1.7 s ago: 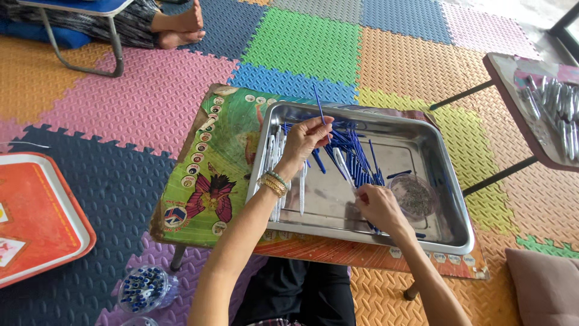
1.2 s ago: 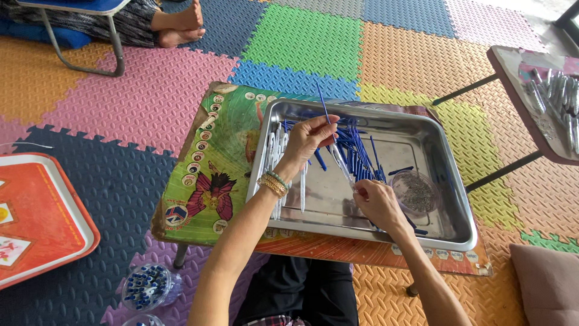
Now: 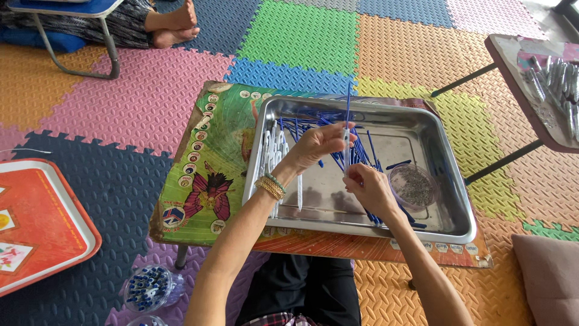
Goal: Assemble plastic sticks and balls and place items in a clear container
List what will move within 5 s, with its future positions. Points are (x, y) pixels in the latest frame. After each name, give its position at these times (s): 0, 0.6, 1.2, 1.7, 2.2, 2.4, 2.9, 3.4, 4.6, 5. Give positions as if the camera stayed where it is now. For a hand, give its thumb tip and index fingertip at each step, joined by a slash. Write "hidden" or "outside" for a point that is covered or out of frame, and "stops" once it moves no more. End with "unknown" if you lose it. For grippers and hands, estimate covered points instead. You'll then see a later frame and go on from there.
thin blue pen refill: (348, 116) (323, 153) hidden hidden hidden hidden hidden hidden (98, 266) hidden
clear and white pen barrel: (346, 157) (325, 145) (334, 141) (344, 147) (346, 151) (344, 150) (345, 146) (347, 144) (93, 257) outside
short blue plastic stick: hidden hidden (369, 139) (377, 137) (378, 139) (378, 139) (377, 134) (372, 132) (71, 224) hidden
left hand: (348, 142)/(353, 123) (336, 129)/(337, 111) (343, 147)/(347, 132) (347, 153)/(352, 140) (348, 162)/(353, 145) (346, 160)/(351, 143) (350, 156)/(355, 141) (351, 153)/(355, 139) (102, 248)/(99, 238) outside
right hand: (343, 182)/(346, 174) (320, 162)/(320, 154) (364, 146)/(376, 124) (389, 134)/(393, 130) (383, 136)/(389, 126) (383, 137)/(386, 128) (382, 131)/(379, 121) (375, 133)/(382, 124) (356, 175)/(352, 171) (354, 182)/(356, 178)

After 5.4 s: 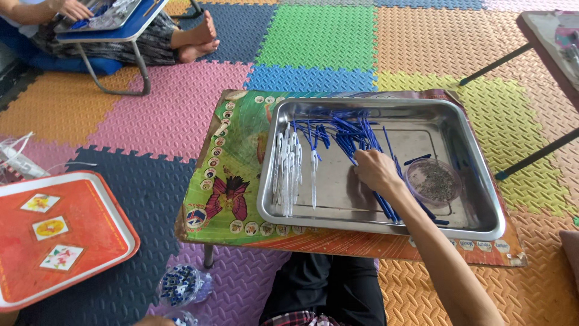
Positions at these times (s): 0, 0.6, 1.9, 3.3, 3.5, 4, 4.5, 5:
thin blue pen refill: hidden (359, 164) (343, 127) (343, 127) (344, 127) (326, 114) (314, 108) (320, 109)
clear and white pen barrel: (314, 178) (314, 178) (314, 178) (314, 178) (314, 178) (314, 178) (322, 159) (326, 160)
left hand: (176, 322)/(179, 319) (346, 166)/(348, 166) (353, 132)/(355, 131) (353, 134)/(356, 131) (355, 136)/(357, 134) (336, 122)/(339, 115) (323, 114)/(324, 107) (331, 117)/(331, 109)
right hand: (359, 169)/(356, 163) (380, 168)/(373, 164) (390, 177)/(389, 169) (374, 174)/(370, 166) (371, 172)/(368, 166) (334, 166)/(336, 162) (352, 184)/(350, 174) (359, 179)/(359, 168)

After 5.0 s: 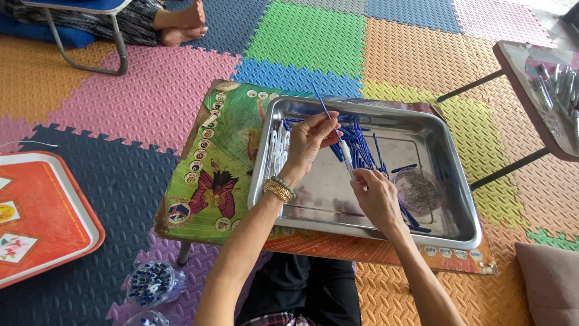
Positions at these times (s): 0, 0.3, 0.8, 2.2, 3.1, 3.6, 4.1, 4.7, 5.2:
thin blue pen refill: (326, 110) (341, 120) (352, 167) (335, 170) hidden hidden hidden hidden hidden
clear and white pen barrel: (349, 163) (350, 161) (367, 156) (355, 156) (368, 161) (371, 163) (367, 162) stops
short blue plastic stick: hidden hidden hidden (380, 160) (394, 153) (399, 150) (401, 148) (397, 147) (396, 145)
left hand: (336, 120)/(336, 112) (349, 133)/(349, 123) (363, 156)/(363, 138) (357, 152)/(361, 134) (362, 167)/(371, 150) (361, 169)/(375, 149) (361, 167)/(375, 151) (361, 159)/(374, 153) (361, 160)/(374, 153)
right hand: (354, 183)/(355, 172) (351, 183)/(353, 172) (377, 176)/(376, 166) (385, 168)/(378, 160) (403, 154)/(402, 149) (380, 160)/(387, 147) (390, 154)/(400, 141) (402, 144)/(400, 132) (395, 142)/(396, 135)

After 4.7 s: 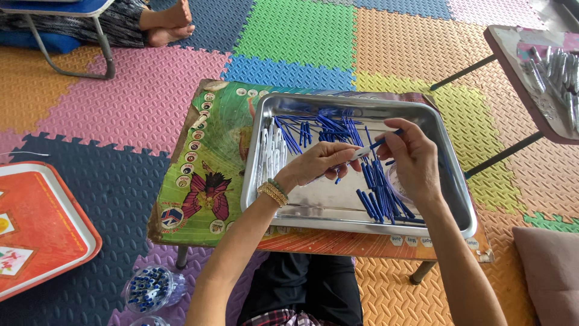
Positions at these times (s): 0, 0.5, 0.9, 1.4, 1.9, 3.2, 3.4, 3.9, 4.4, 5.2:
clear and white pen barrel: (348, 158) (347, 159) (343, 158) (343, 153) (339, 160) (346, 162) (345, 160) (241, 150) (106, 262) (121, 311)
short blue plastic stick: (385, 139) (383, 137) (376, 135) (363, 139) (368, 141) (368, 150) (324, 161) (207, 192) (80, 226) hidden
left hand: (350, 152)/(364, 145) (350, 154)/(364, 146) (350, 151)/(363, 144) (347, 148)/(358, 139) (350, 149)/(361, 144) (352, 153)/(362, 151) (350, 152)/(361, 150) (247, 144)/(241, 93) (109, 250)/(89, 219) (128, 303)/(113, 281)
right hand: (390, 135)/(387, 124) (382, 134)/(384, 127) (372, 135)/(379, 126) (365, 140)/(364, 140) (370, 132)/(376, 126) (370, 141)/(384, 132) (370, 144)/(380, 137) (371, 167)/(371, 160) (362, 182)/(359, 177) (358, 187)/(356, 182)

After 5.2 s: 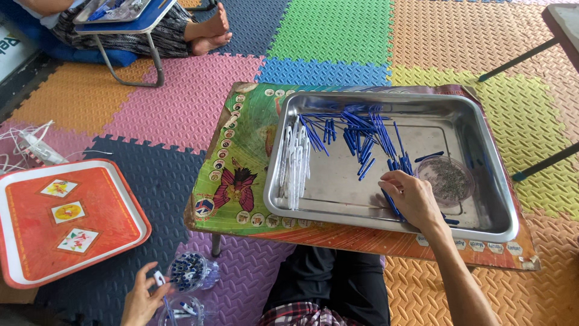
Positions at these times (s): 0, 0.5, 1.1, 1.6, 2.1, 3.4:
short blue plastic stick: (366, 169) (366, 169) (366, 169) (356, 172) (363, 165) (344, 183)
left hand: (169, 283)/(158, 263) (169, 296)/(155, 282) (199, 272)/(200, 267) (330, 153)/(337, 151) (335, 143)/(336, 145) (332, 152)/(331, 152)
right hand: (382, 184)/(381, 179) (384, 190)/(384, 184) (369, 180)/(363, 173) (362, 177)/(360, 171) (363, 170)/(362, 163) (433, 185)/(429, 178)

